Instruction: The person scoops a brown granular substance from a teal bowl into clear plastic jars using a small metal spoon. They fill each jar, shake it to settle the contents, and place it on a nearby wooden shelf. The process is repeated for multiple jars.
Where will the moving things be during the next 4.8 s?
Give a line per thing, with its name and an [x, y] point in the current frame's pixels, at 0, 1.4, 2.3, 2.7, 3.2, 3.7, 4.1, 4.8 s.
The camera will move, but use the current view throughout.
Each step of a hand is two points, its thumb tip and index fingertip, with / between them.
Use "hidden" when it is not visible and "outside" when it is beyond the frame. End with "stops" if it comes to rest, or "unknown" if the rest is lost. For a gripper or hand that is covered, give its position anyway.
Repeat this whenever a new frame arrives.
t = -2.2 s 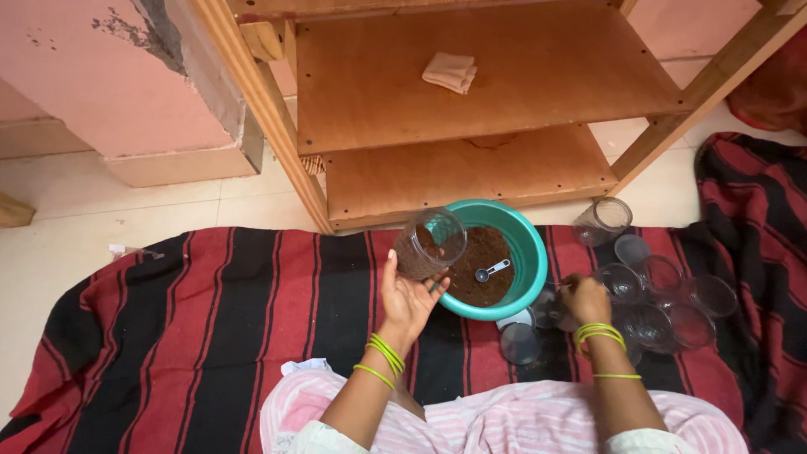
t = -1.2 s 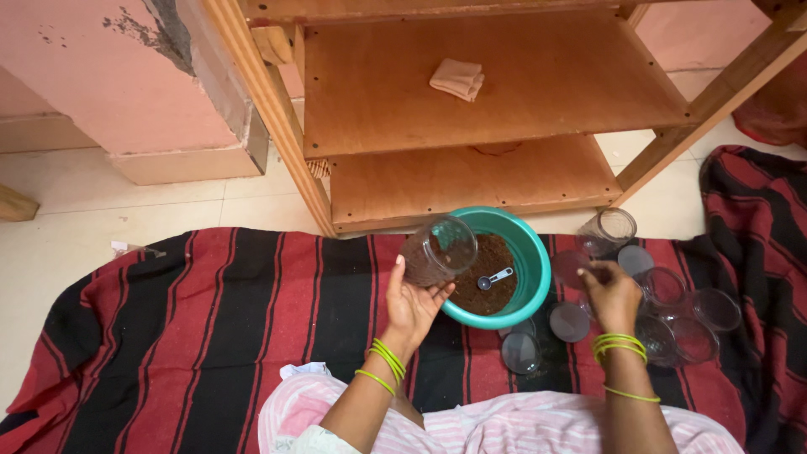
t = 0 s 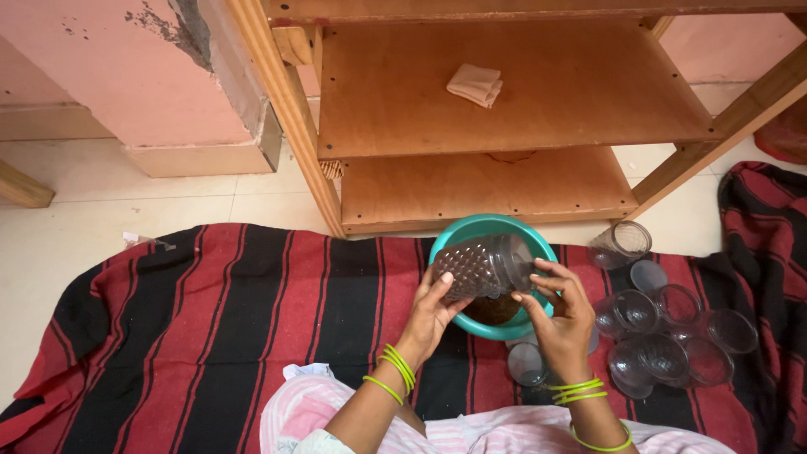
clear textured jar with brown powder: [480, 267] [491, 283] [486, 285] [485, 283] [484, 283] [485, 282] [494, 297] [496, 299]
round grey jar lid: [522, 264] [533, 286] [527, 289] [524, 287] [521, 286] [524, 284] [536, 301] [540, 298]
left hand: [446, 276]/[450, 256] [462, 286]/[464, 262] [464, 301]/[454, 252] [461, 293]/[453, 252] [459, 290]/[456, 256] [457, 289]/[454, 257] [462, 292]/[473, 274] [479, 308]/[468, 273]
right hand: [519, 296]/[533, 278] [528, 324]/[530, 252] [528, 300]/[532, 267] [527, 314]/[538, 254] [519, 325]/[532, 253] [512, 321]/[529, 250] [514, 330]/[531, 262] [539, 298]/[538, 265]

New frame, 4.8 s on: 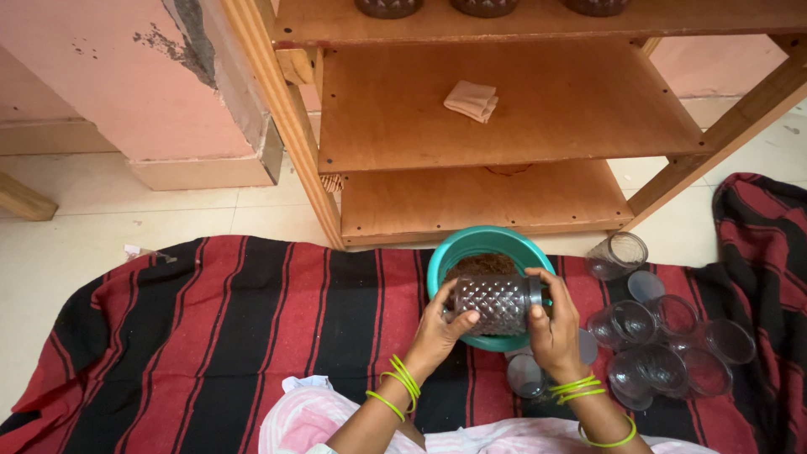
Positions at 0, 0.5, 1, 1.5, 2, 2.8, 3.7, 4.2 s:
left hand: [476, 314]/[466, 280] [487, 331]/[468, 266] [447, 288]/[478, 315] [458, 301]/[468, 286] [464, 299]/[469, 269] [479, 322]/[459, 267] [472, 322]/[453, 266] [442, 283]/[472, 287]
right hand: [534, 304]/[533, 271] [542, 284]/[535, 270] [508, 332]/[524, 281] [522, 303]/[525, 270] [529, 297]/[539, 261] [531, 290]/[519, 276] [529, 289]/[516, 274] [504, 336]/[526, 282]

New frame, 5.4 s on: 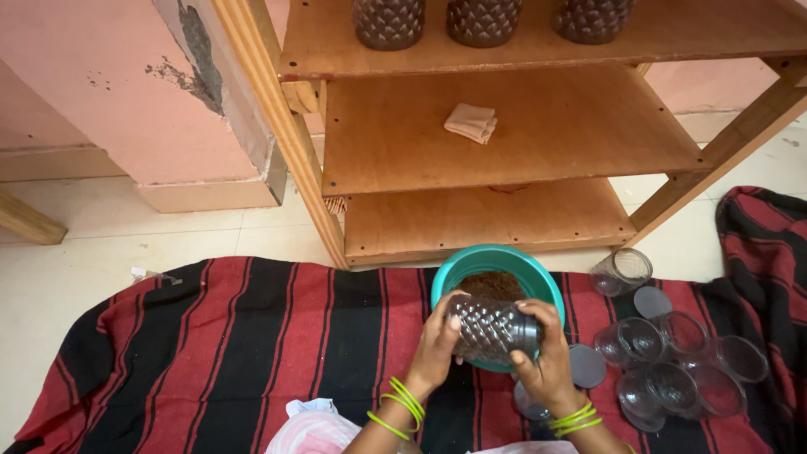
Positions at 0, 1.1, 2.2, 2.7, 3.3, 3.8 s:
clear textured jar with brown powder: [488, 329] [492, 328] [500, 322] [494, 321] [493, 329] [505, 323]
round grey jar lid: [531, 333] [534, 328] [541, 320] [536, 322] [534, 338] [544, 323]
left hand: [453, 322]/[467, 298] [487, 351]/[462, 291] [477, 346]/[462, 290] [471, 332]/[464, 291] [455, 308]/[473, 297] [494, 361]/[474, 290]
right hand: [511, 353]/[524, 307] [537, 310]/[524, 295] [539, 310]/[530, 289] [524, 323]/[528, 289] [509, 359]/[531, 302] [547, 303]/[526, 293]

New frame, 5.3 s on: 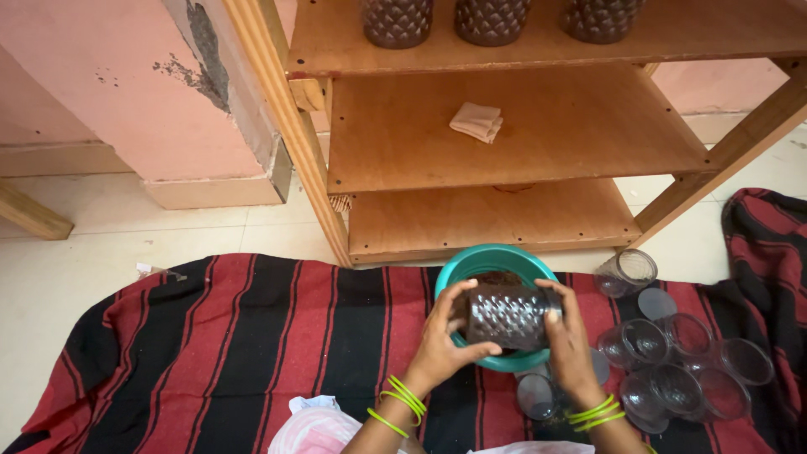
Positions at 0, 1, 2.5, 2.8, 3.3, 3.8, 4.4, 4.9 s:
clear textured jar with brown powder: [507, 317] [511, 316] [505, 316] [503, 318] [505, 309] [455, 294] [491, 309] [490, 305]
round grey jar lid: [550, 317] [554, 315] [548, 320] [545, 322] [541, 299] [448, 262] [516, 292] [527, 305]
left hand: [496, 350]/[471, 285] [499, 356]/[479, 286] [481, 328]/[475, 280] [480, 323]/[476, 282] [473, 321]/[476, 288] [422, 297]/[486, 300] [456, 308]/[492, 309] [459, 318]/[462, 278]
right hand: [546, 313]/[539, 285] [549, 313]/[547, 283] [530, 335]/[549, 288] [527, 338]/[545, 290] [556, 326]/[555, 273] [566, 328]/[570, 273] [521, 363]/[531, 292] [518, 348]/[535, 279]

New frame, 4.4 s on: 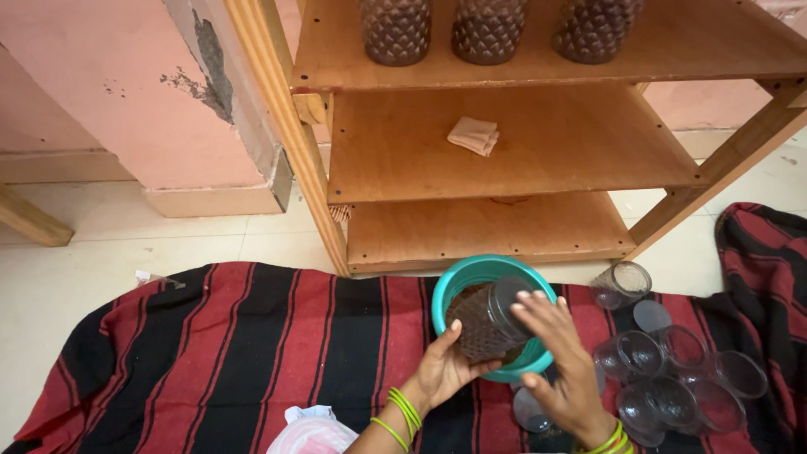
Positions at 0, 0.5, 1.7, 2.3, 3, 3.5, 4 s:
clear textured jar with brown powder: [489, 320] [488, 317] [496, 321] [503, 316] [514, 320] [572, 269] [736, 105]
round grey jar lid: [514, 304] [525, 317] [526, 305] [520, 290] [520, 296] [595, 242] [790, 58]
left hand: [455, 320]/[491, 320] [458, 329]/[460, 289] [499, 363]/[459, 303] [481, 349]/[467, 308] [507, 377]/[473, 301] [548, 322]/[533, 244] [486, 152]/[466, 69]
right hand: [520, 375]/[529, 304] [517, 359]/[533, 292] [512, 349]/[537, 290] [500, 351]/[514, 304] [498, 348]/[517, 304] [557, 300]/[573, 263] [690, 136]/[749, 79]

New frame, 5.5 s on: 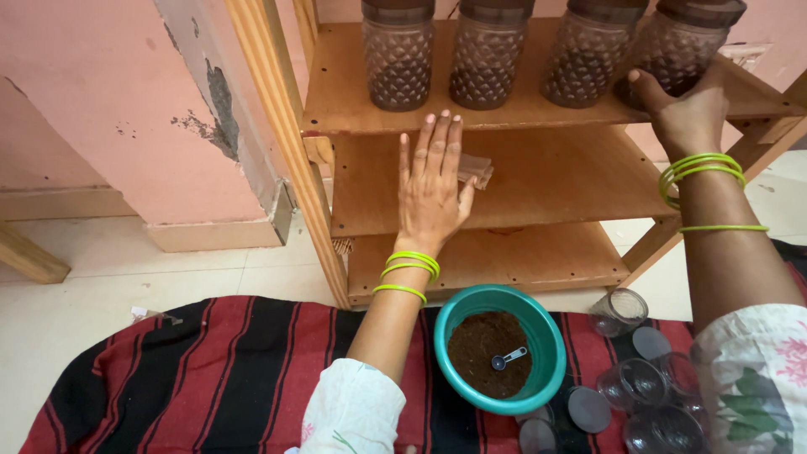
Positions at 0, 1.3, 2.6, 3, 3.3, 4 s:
empty clear plastic jar: [633, 383] [633, 383] [633, 383] [642, 370] [643, 319] [463, 336]
empty clear plastic jar: [537, 438] [537, 438] [568, 373] [577, 366] [577, 366] hidden
left hand: [473, 181]/[454, 118] [479, 242]/[444, 188] [419, 335]/[429, 322] [423, 335]/[433, 322] [439, 339]/[450, 323] [404, 323]/[438, 316]
right hand: [638, 79]/[682, 60] [613, 282]/[631, 243] [563, 378]/[577, 355] [583, 371]/[603, 366] [597, 354]/[609, 334] [534, 380]/[532, 366]

